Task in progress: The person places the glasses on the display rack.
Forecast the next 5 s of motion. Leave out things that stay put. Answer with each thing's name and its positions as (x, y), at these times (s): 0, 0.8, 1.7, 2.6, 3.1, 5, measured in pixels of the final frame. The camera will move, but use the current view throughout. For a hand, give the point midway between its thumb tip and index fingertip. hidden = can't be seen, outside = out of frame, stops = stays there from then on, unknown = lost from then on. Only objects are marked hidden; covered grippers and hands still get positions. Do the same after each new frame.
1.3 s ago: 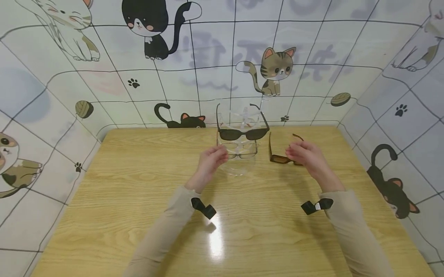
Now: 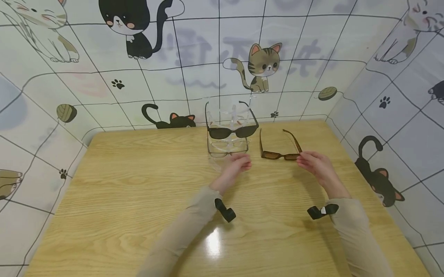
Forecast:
brown rectangular sunglasses: (282, 155) (282, 155) (283, 154) (288, 159) (294, 160) (311, 151)
left hand: (253, 157) (264, 156) (266, 150) (271, 152) (276, 154) (286, 141)
right hand: (304, 153) (309, 154) (307, 149) (310, 156) (318, 157) (341, 147)

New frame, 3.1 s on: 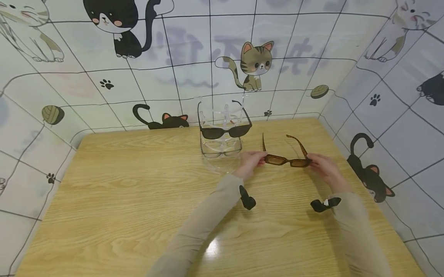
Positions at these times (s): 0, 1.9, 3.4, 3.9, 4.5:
brown rectangular sunglasses: (287, 159) (304, 150) (272, 128) (251, 120) (232, 113)
left hand: (269, 153) (280, 140) (247, 118) (227, 112) (206, 107)
right hand: (311, 155) (334, 145) (303, 118) (281, 109) (262, 103)

